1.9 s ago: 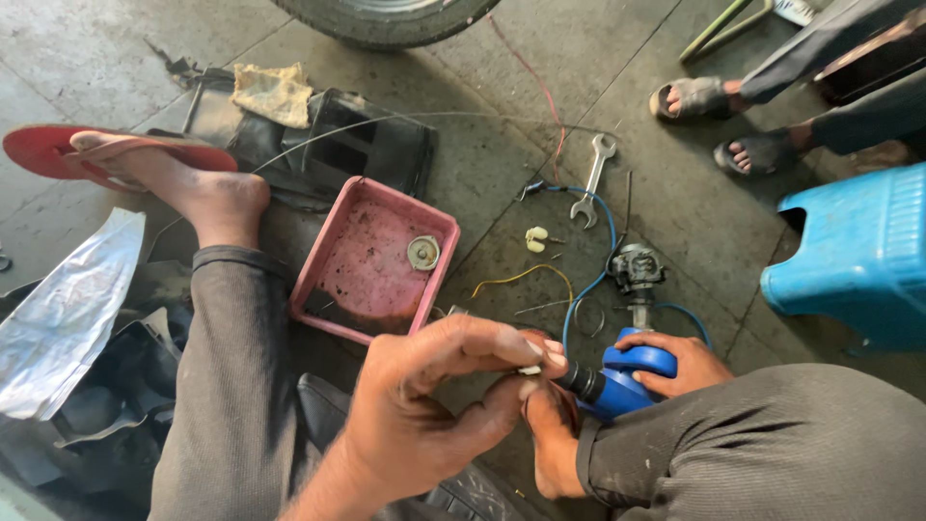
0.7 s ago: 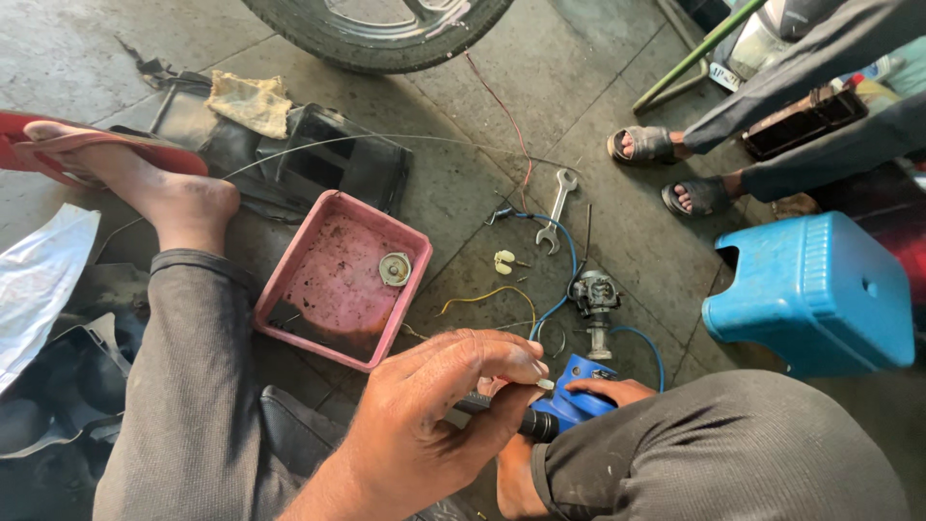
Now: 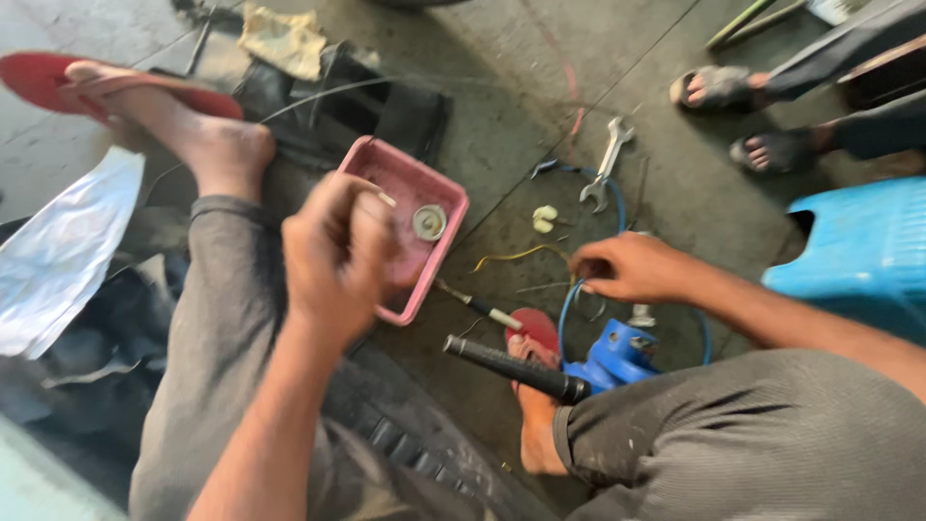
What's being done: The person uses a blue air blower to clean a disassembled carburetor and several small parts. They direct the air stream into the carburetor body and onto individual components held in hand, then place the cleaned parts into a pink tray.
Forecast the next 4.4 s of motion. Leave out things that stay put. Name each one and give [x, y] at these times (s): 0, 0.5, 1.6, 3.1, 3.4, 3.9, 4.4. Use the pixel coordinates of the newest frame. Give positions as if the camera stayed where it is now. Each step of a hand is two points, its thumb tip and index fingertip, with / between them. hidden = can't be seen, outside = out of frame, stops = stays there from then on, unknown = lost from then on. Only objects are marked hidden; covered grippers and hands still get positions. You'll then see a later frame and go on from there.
small cleaning brush: [477, 305] [473, 277] [443, 173] [487, 154] [500, 191] [480, 167] [487, 162]
small metal carburetor jet: [386, 200] [348, 190] [388, 194] [427, 213] [439, 223] [429, 215] [431, 222]
left hand: [379, 204]/[385, 216] [347, 193]/[342, 192] [387, 199]/[384, 192] [423, 216]/[423, 208] [439, 225]/[439, 214] [421, 216]/[427, 210] [423, 216]/[434, 209]
right hand: [588, 295]/[576, 275] [479, 305]/[482, 290] [467, 236]/[434, 207] [464, 209]/[456, 199] [449, 224]/[447, 231] [460, 217]/[458, 209] [463, 217]/[461, 209]

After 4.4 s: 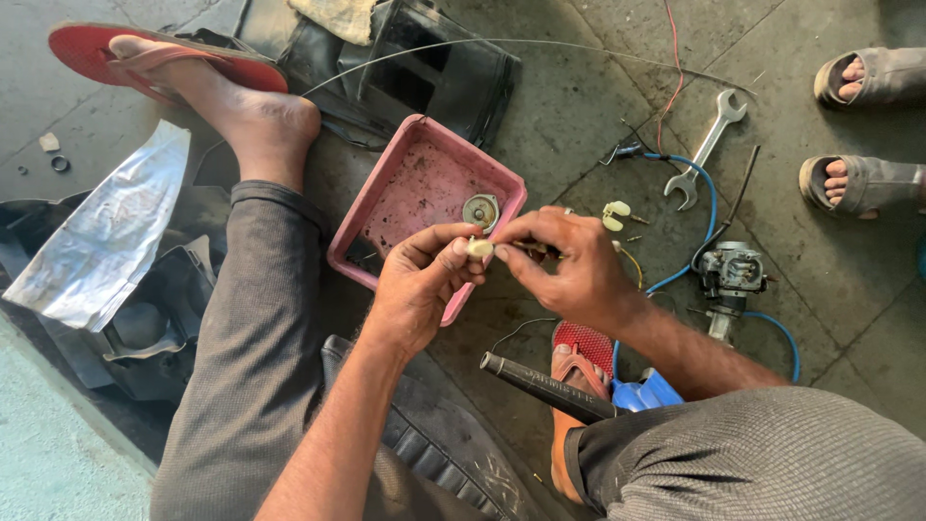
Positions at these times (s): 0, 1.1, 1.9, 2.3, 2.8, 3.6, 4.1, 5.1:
right hand: [505, 252]/[504, 241] [507, 247]/[511, 249] [505, 246]/[508, 247] [505, 247]/[506, 248] [507, 248]/[511, 249] [514, 246]/[515, 246] [508, 254]/[510, 255] [517, 251]/[520, 252]

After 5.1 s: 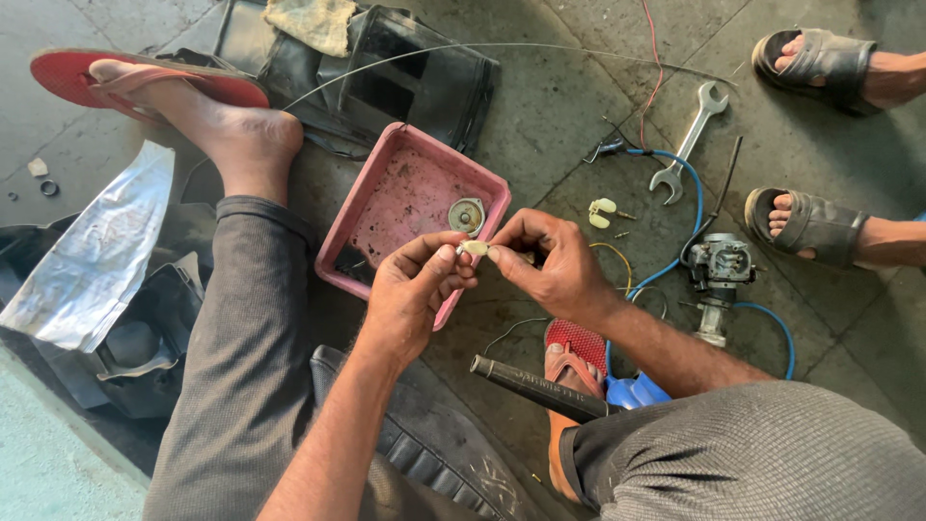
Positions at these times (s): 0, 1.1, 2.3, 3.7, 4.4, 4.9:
small cleaning brush: [518, 255] [512, 253] [525, 247] [512, 266] [538, 243] [527, 253]

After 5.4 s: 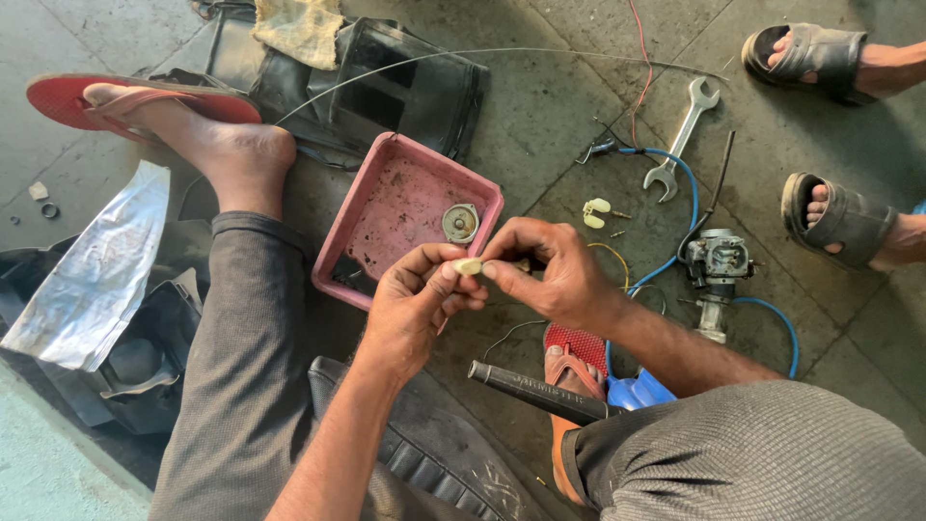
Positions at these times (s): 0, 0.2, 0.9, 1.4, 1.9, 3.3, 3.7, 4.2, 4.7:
blue air blower: [632, 392] [632, 392] [632, 392] [632, 392] [632, 392] [632, 392] [632, 392] [560, 351] [685, 284]
small cleaning brush: [512, 266] [520, 259] [524, 254] [526, 253] [517, 256] [502, 286] stops
small metal carburetor jet: [456, 268] [448, 265] [457, 260] [458, 263] [460, 270] hidden hidden hidden [357, 214]
left hand: [449, 263]/[462, 254] [440, 260]/[454, 253] [444, 259]/[455, 249] [448, 264]/[460, 250] [454, 266]/[461, 256] [372, 279]/[370, 274] [342, 322]/[340, 320] [378, 320]/[381, 294] [370, 216]/[374, 204]
right hand: [492, 271]/[490, 266] [490, 266]/[488, 263] [499, 256]/[498, 252] [500, 261]/[498, 255] [494, 259]/[489, 251] outside/[755, 459] [735, 478]/[753, 444] [688, 418]/[678, 382] [754, 344]/[726, 290]

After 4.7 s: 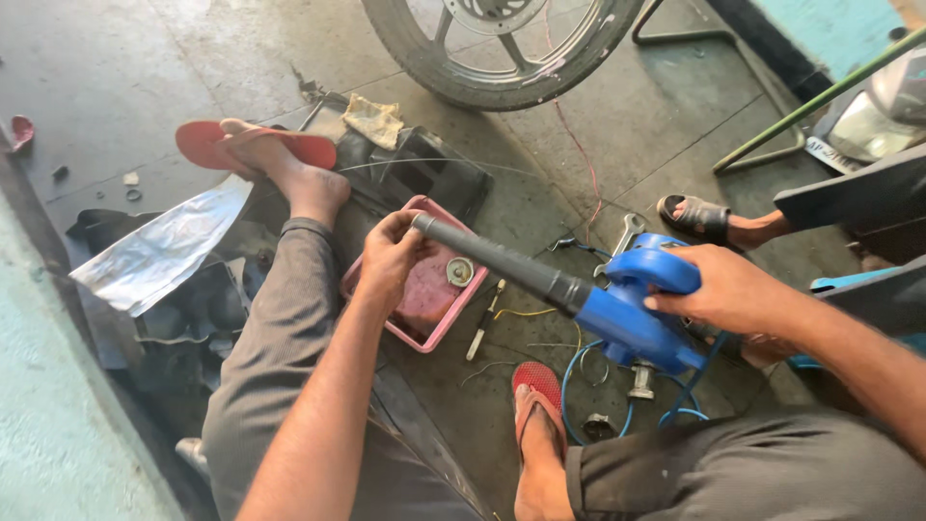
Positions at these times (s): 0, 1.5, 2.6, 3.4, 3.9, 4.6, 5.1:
blue air blower: [619, 311] [576, 321] [580, 319] [592, 321] [597, 318] [586, 313] [587, 319]
small metal carburetor jet: [411, 223] [381, 227] [382, 227] [393, 239] [395, 233] stops
left hand: [419, 225]/[423, 219] [375, 219]/[377, 211] [380, 219]/[380, 215] [393, 227]/[395, 244] [394, 230]/[403, 235] [384, 227]/[389, 223] [386, 226]/[390, 219]
right hand: [656, 314]/[641, 288] [596, 304]/[589, 282] [601, 299]/[599, 279] [612, 300]/[615, 280] [627, 301]/[633, 280] [605, 300]/[607, 279] [608, 299]/[606, 274]

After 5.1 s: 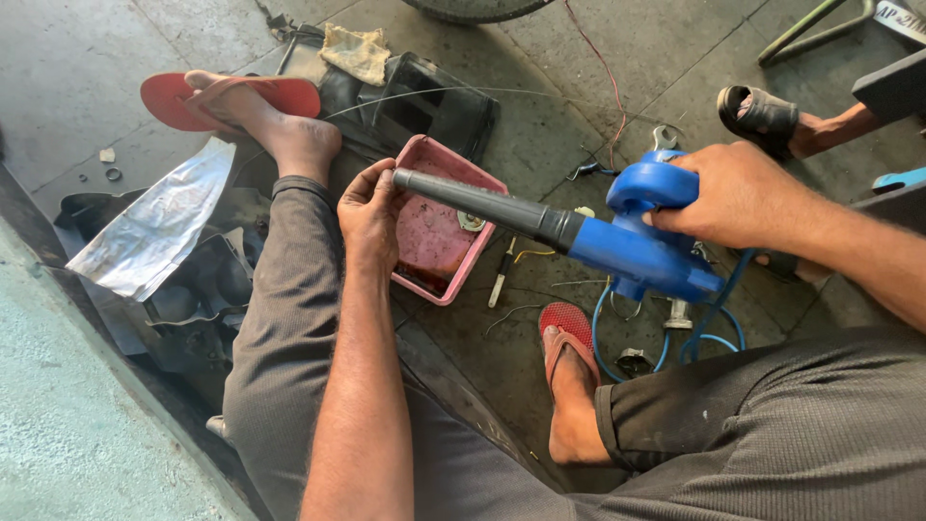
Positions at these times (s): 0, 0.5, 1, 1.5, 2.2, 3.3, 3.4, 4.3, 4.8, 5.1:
blue air blower: [622, 249] [621, 256] [629, 256] [627, 259] [633, 260] [648, 254] [691, 245] [747, 221] [729, 241] [682, 271]
small metal carburetor jet: [391, 174] [391, 177] [403, 187] [398, 190] [406, 196] hidden hidden hidden hidden hidden
left hand: [388, 170]/[391, 161] [389, 168]/[404, 189] [395, 175]/[404, 178] [390, 171]/[407, 189] [408, 185]/[413, 186] [411, 180]/[418, 192] [435, 185]/[441, 209] [599, 236]/[594, 231] [461, 182]/[460, 178] [413, 209]/[411, 192]
right hand: [649, 225]/[644, 197] [648, 229]/[650, 209] [651, 230]/[653, 209] [648, 233]/[652, 213] [653, 237]/[663, 221] [675, 234]/[678, 214] [719, 221]/[719, 210] [797, 214]/[784, 186] [757, 225]/[745, 192] [720, 245]/[714, 226]

